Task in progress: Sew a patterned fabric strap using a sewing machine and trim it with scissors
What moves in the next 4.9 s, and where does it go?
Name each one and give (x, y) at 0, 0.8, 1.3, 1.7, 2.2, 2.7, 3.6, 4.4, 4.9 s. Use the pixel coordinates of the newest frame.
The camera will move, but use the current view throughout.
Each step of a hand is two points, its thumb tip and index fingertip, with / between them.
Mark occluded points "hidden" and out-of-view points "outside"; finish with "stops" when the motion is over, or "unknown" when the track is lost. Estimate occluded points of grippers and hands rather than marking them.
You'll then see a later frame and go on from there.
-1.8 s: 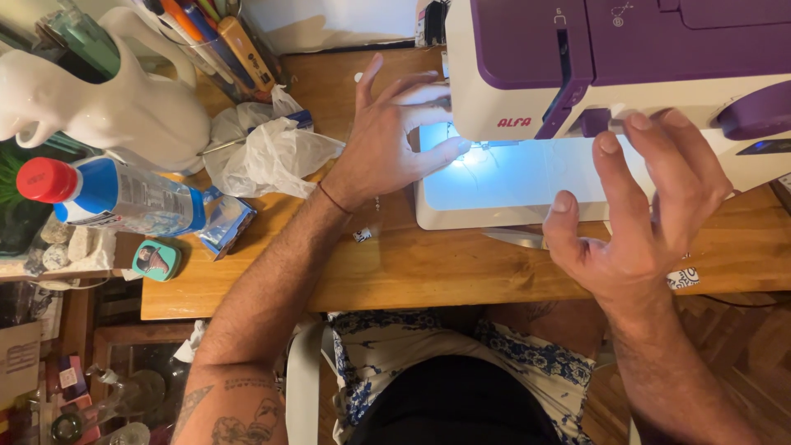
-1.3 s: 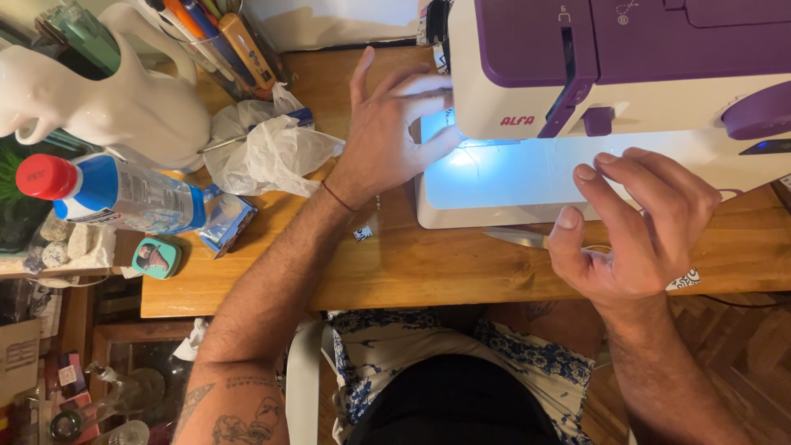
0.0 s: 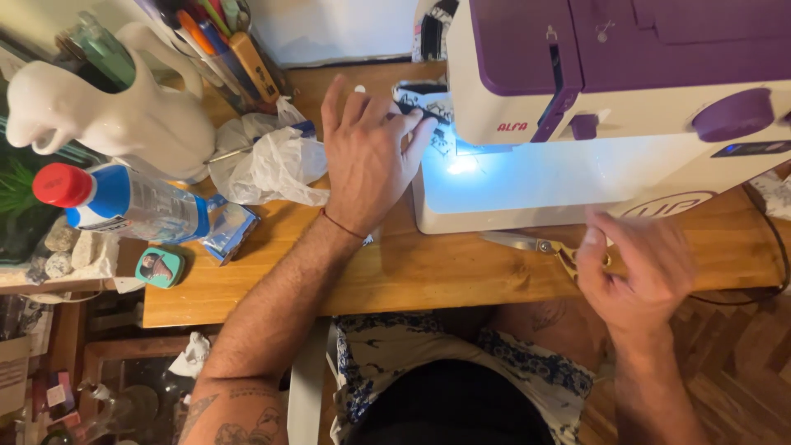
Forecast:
gold-handled scissors: (548, 247) (548, 247) (543, 262) (551, 292) (489, 245) (439, 196) (508, 281) (637, 312) outside
patterned fabric strap with black zipper: (426, 105) (404, 130) (406, 133) (410, 133) (410, 130) (400, 142) (375, 165) (400, 226) outside
left hand: (436, 122)/(417, 117) (414, 134)/(404, 134) (409, 125)/(409, 136) (409, 123)/(409, 126) (407, 122)/(409, 123) (407, 131)/(405, 133) (378, 131)/(373, 154) (388, 213)/(384, 213) outside
right hand: (602, 225)/(591, 215) (590, 282)/(595, 258) (565, 296)/(570, 267) (568, 334)/(588, 330) (528, 257)/(474, 308) (464, 193)/(434, 254) (531, 320)/(534, 305) (630, 388)/(571, 319) outside

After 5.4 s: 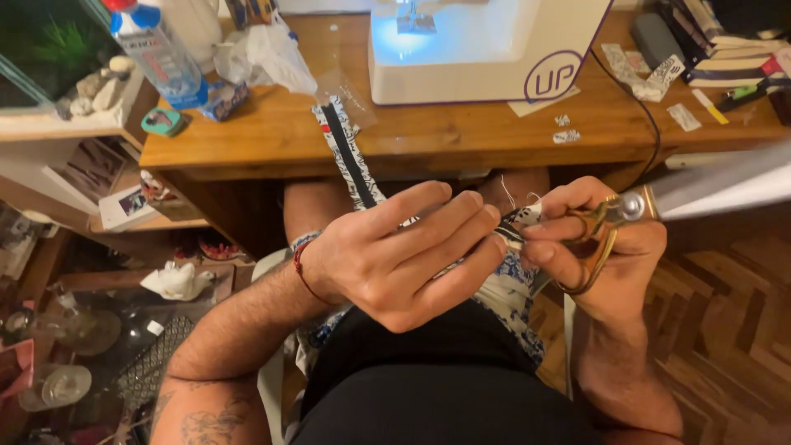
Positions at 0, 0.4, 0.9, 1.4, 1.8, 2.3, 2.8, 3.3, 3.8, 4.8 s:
gold-handled scissors: (625, 208) (557, 208) (564, 157) (555, 122) (509, 128) (514, 225) (497, 234) (506, 228) (583, 224) (513, 223)
patterned fabric strap with black zipper: (371, 200) (396, 263) (393, 225) (378, 163) (383, 169) (361, 173) (385, 192) (381, 192) (361, 164) (400, 206)
left hand: (492, 260)/(494, 242) (494, 330)/(493, 303) (451, 216)/(441, 206) (451, 181)/(439, 169) (462, 188)/(450, 173) (443, 194)/(407, 216) (430, 255)/(423, 260) (424, 249)/(424, 264) (443, 211)/(410, 228) (446, 215)/(408, 200)
right hand: (531, 242)/(536, 233) (517, 273)/(516, 283) (505, 208)/(502, 207) (497, 187)/(497, 171) (464, 188)/(469, 186) (487, 286)/(516, 233) (479, 309)/(505, 263) (481, 303)/(504, 275) (566, 259)/(620, 263) (521, 281)/(530, 230)

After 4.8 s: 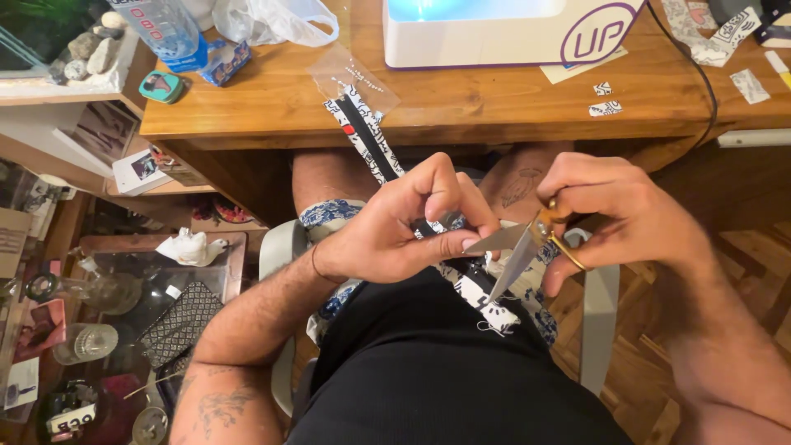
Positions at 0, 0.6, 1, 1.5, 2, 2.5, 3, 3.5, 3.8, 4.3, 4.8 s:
gold-handled scissors: (543, 225) (531, 223) (564, 222) (568, 154) (543, 114) (576, 80) (561, 36) outside outside (645, 19) (568, 236)
patterned fabric strap with black zipper: (420, 222) (420, 210) (421, 211) (416, 207) (457, 194) (435, 159) (458, 104) (464, 86) (478, 127) (462, 156) (476, 209)
left hand: (472, 235)/(430, 215) (475, 212)/(426, 193) (469, 201)/(426, 186) (455, 181)/(436, 182) (490, 198)/(481, 177) (481, 136)/(478, 136) (490, 106)/(482, 109) (522, 33)/(520, 32) (539, 64)/(539, 75) (533, 95)/(529, 97) (529, 153)/(523, 165)
right hand: (546, 289)/(562, 235) (525, 290)/(549, 230) (543, 287)/(586, 234) (509, 200)/(517, 203) (507, 166)/(508, 174) (535, 109)/(536, 123) (507, 72)/(520, 76) (493, 27)/(506, 31) (516, 46)/(529, 50) (584, 50)/(602, 63) (615, 282)/(570, 271)

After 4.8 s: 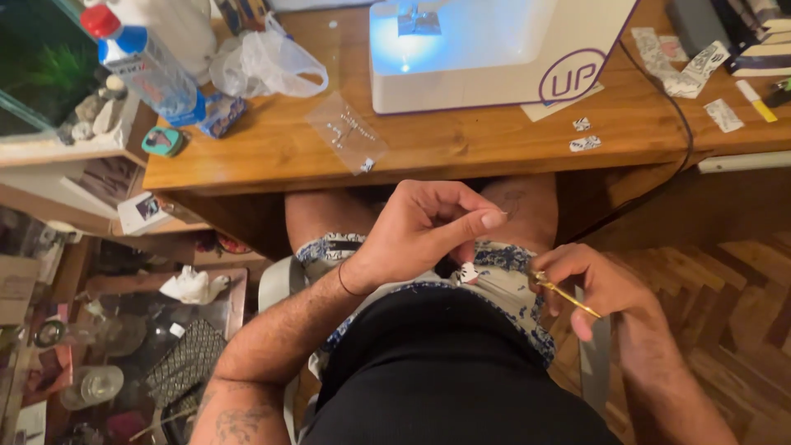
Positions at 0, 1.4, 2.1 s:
gold-handled scissors: (546, 283) (513, 290) (526, 176)
patterned fabric strap with black zipper: (451, 269) (401, 265) (390, 246)
left hand: (496, 219)/(494, 226) (511, 228)/(516, 226) (484, 158)/(480, 153)
right hand: (589, 333)/(553, 314) (528, 361)/(503, 321) (466, 223)/(479, 203)

